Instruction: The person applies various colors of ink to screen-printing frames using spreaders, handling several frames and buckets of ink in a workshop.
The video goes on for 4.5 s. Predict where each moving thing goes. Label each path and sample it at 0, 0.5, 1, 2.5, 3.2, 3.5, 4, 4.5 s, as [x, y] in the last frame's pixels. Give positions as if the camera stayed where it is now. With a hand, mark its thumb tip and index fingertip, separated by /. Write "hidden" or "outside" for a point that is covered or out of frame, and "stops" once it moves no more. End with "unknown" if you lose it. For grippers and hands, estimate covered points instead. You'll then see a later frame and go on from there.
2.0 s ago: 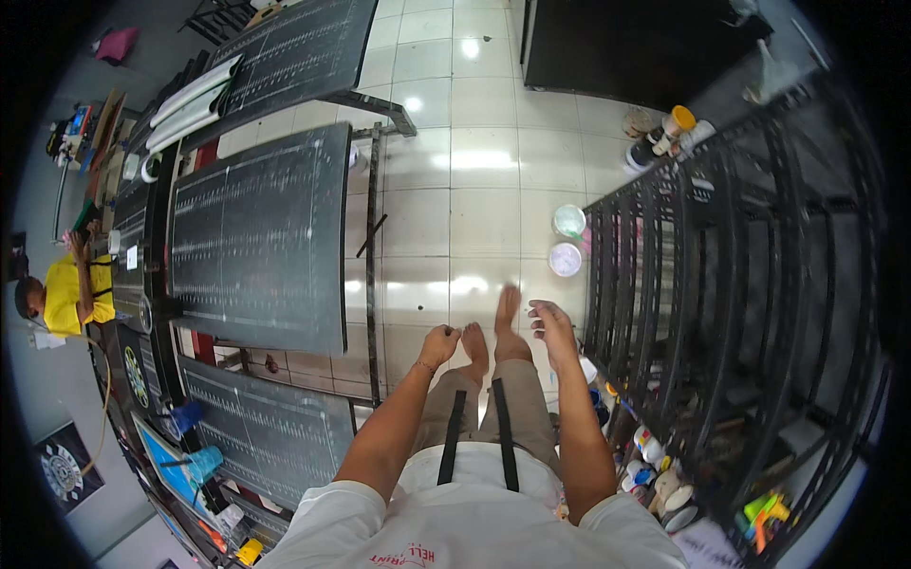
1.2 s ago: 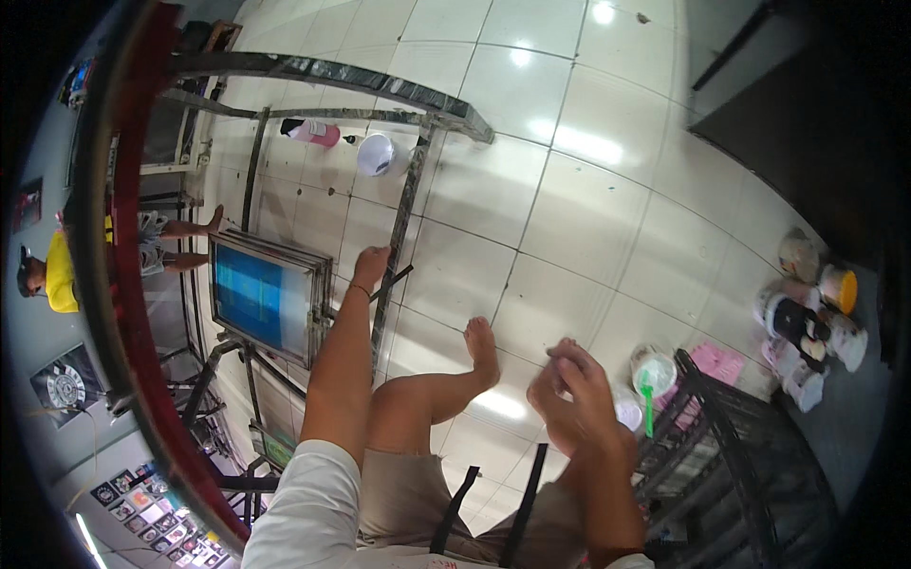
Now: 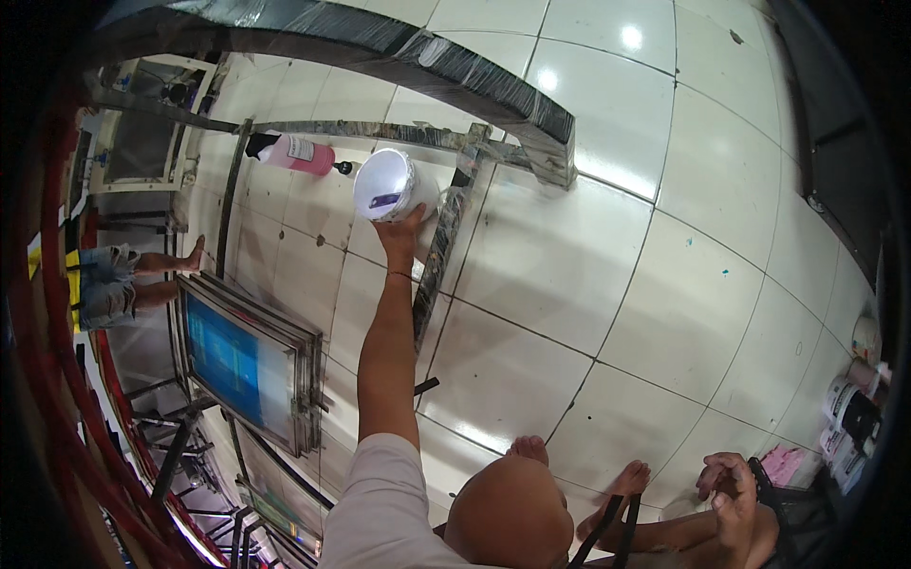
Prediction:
white ink bucket: [391, 186] [356, 205] hidden hidden hidden hidden hidden hidden
purple spatula: [384, 201] [336, 200] [657, 356] hidden hidden hidden hidden hidden
left hand: [424, 206]/[386, 191] [390, 221]/[346, 210] [688, 437]/[572, 373] unknown
right hand: [715, 499]/[710, 460] outside/[684, 523] unknown

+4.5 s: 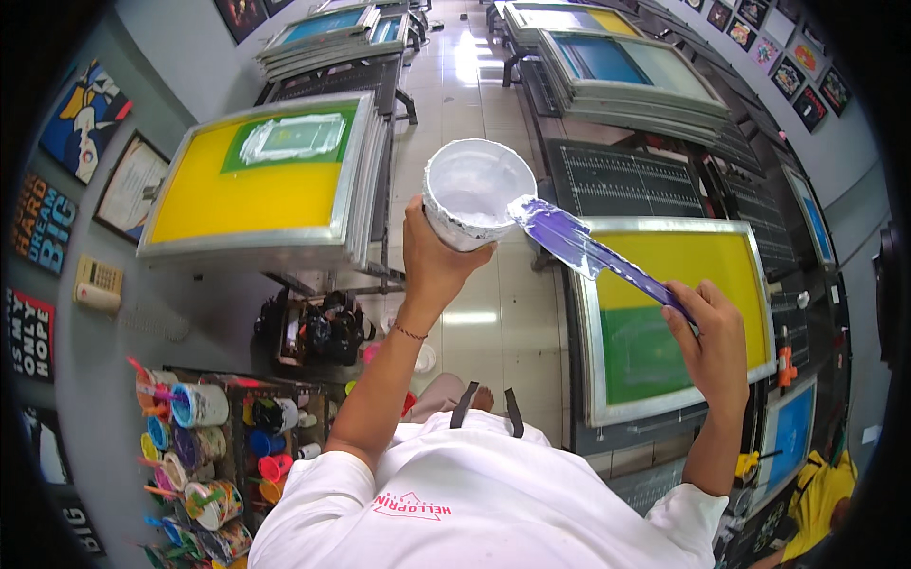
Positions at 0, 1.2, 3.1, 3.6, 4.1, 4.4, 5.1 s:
white ink bucket: [477, 192] [248, 79] [258, 181] [250, 165] [243, 149] [232, 173] [230, 183]
purple spatula: [605, 257] [337, 46] [312, 105] [276, 109] [317, 110] [332, 102] [352, 120]
left hand: [488, 244]/[434, 195] [275, 90]/[230, 90] [291, 174]/[237, 202] [283, 169]/[233, 176] [272, 155]/[224, 160] [267, 166]/[220, 190] [266, 166]/[225, 201]
right hand: [667, 312]/[669, 286] [378, 30]/[371, 25] [335, 91]/[339, 91] [313, 83]/[316, 93] [337, 73]/[347, 79] [360, 65]/[365, 75] [381, 97]/[373, 96]

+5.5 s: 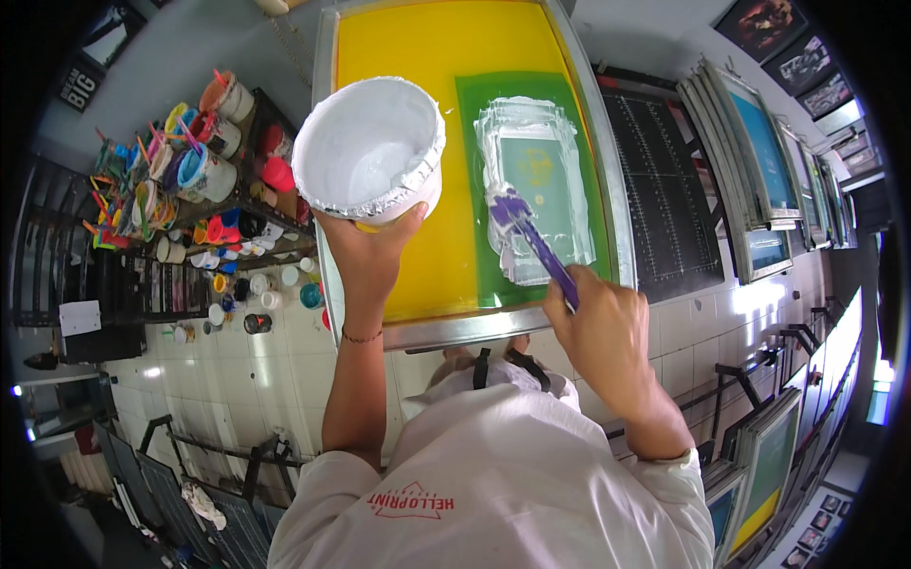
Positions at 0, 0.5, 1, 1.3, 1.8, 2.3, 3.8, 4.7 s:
white ink bucket: [370, 151] [379, 148] [459, 117] [467, 115] [408, 131] [393, 154] [362, 171] [377, 167]
purple spatula: [534, 240] [539, 135] [566, 179] [610, 202] [636, 303] [638, 261] [556, 230] [561, 265]
left hand: [416, 205]/[343, 159] [424, 197]/[341, 152] [464, 173]/[402, 105] [479, 170]/[412, 109] [455, 180]/[367, 137] [438, 207]/[358, 158] [407, 219]/[336, 177] [420, 222]/[350, 172]
right hand: [556, 287]/[568, 291] [571, 176]/[576, 177] [654, 213]/[634, 232] [691, 233]/[675, 255] [680, 337]/[683, 327] [688, 277]/[687, 262] [597, 273]/[604, 273] [605, 311]/[612, 301]

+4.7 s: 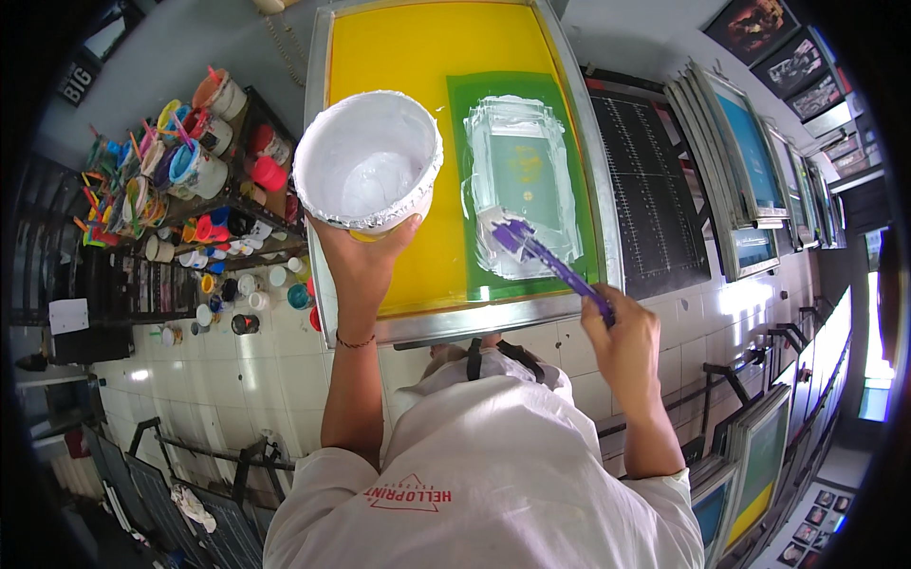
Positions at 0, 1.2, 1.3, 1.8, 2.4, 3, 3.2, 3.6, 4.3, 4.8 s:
white ink bucket: [369, 162] [438, 144] [436, 147] [396, 156] [375, 163] [379, 156] [383, 156] [383, 158] [355, 191] [367, 186]
purple spatula: [548, 259] [586, 202] [590, 203] [629, 259] [587, 249] [566, 281] [572, 230] [620, 290] [606, 114] [568, 107]
left hand: [409, 216]/[342, 167] [456, 201]/[398, 142] [452, 200]/[392, 145] [430, 205]/[355, 156] [417, 213]/[333, 165] [422, 208]/[338, 160] [424, 210]/[343, 159] [426, 212]/[346, 161] [403, 239]/[323, 200] [417, 233]/[333, 196]
right hand: [593, 304]/[599, 294] [688, 262]/[668, 229] [693, 265]/[675, 232] [685, 276]/[682, 252] [623, 286]/[630, 270] [593, 306]/[604, 301] [609, 266]/[620, 269] [648, 320]/[656, 317] [646, 109]/[642, 96] [608, 102]/[605, 89]

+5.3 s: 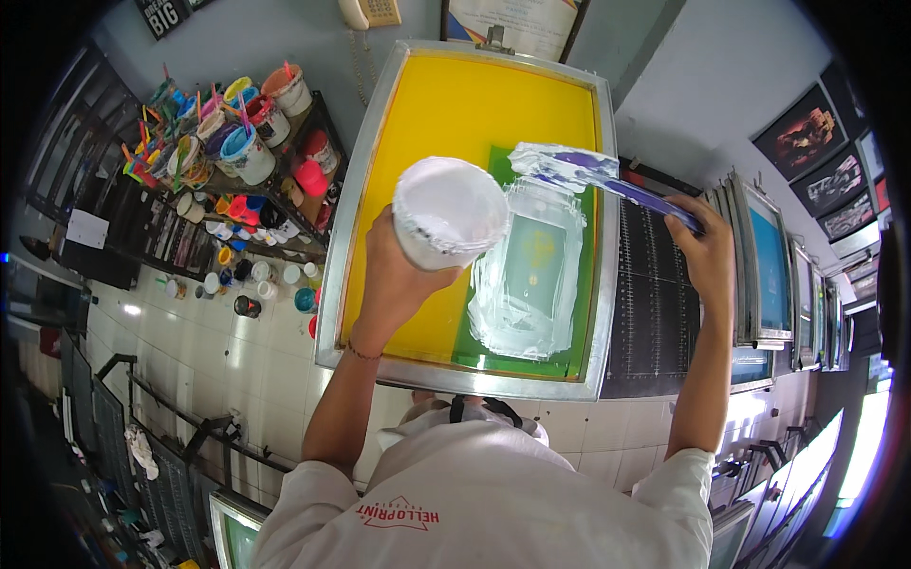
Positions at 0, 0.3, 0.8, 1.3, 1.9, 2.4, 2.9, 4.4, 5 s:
white ink bucket: [448, 212] [477, 193] [439, 191] [382, 231] [370, 243] [366, 248] [372, 238] [394, 249] [409, 245]
purple spatula: [609, 184] [578, 235] [659, 254] [608, 189] [582, 168] [561, 168] [645, 286] [615, 251] [607, 236]
left hand: [460, 267]/[411, 201] [481, 243]/[437, 178] [456, 233]/[411, 181] [412, 290]/[359, 228] [401, 305]/[345, 248] [398, 307]/[340, 252] [405, 301]/[347, 243] [415, 316]/[361, 244] [433, 311]/[379, 234]
right hand: [664, 218]/[667, 198] [662, 301]/[647, 269] [699, 289]/[704, 268] [647, 189]/[646, 177] [626, 166]/[629, 155] [606, 157]/[604, 144] [696, 304]/[698, 288] [641, 261]/[654, 261] [627, 252]/[639, 260]

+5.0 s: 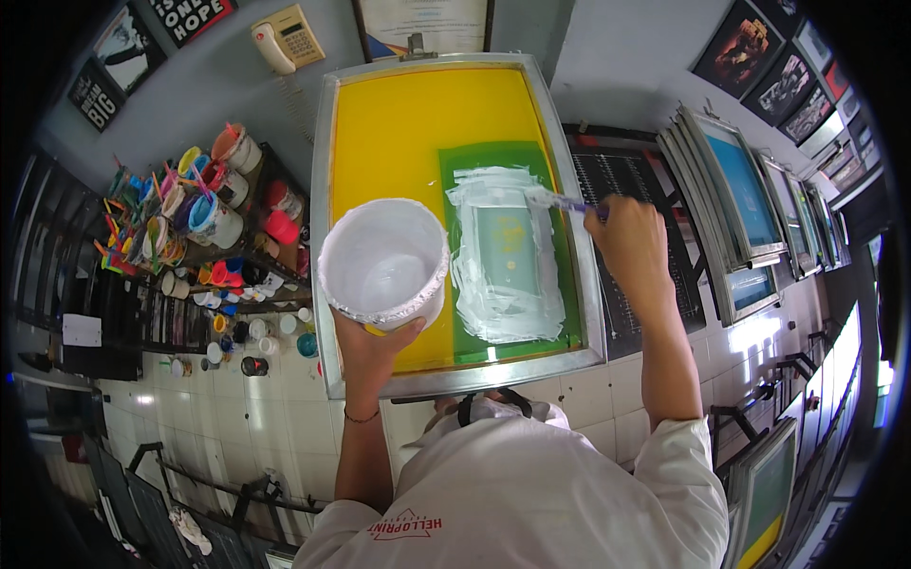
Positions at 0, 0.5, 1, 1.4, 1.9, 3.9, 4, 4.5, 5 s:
white ink bucket: [383, 265] [430, 256] [412, 276] [627, 229] [636, 232] hidden hidden hidden hidden
purple spatula: [568, 203] [532, 236] [479, 206] [699, 221] [659, 240] hidden hidden hidden hidden
yellow screen frame with white-inked green patch: [446, 218] [446, 218] [446, 218] [446, 218] [446, 218] outside outside outside outside
left hand: [423, 320]/[354, 262] [446, 311]/[372, 255] [468, 330]/[380, 270] [636, 293]/[582, 208] [423, 227]/[501, 198] outside outside outside outside
right hand: [591, 212]/[605, 216] [602, 240]/[594, 202] [605, 267]/[592, 170] [618, 300]/[626, 227] [617, 254]/[659, 244] [210, 493]/[217, 486] [213, 506]/[220, 498] outside/[273, 567] outside/[279, 563]

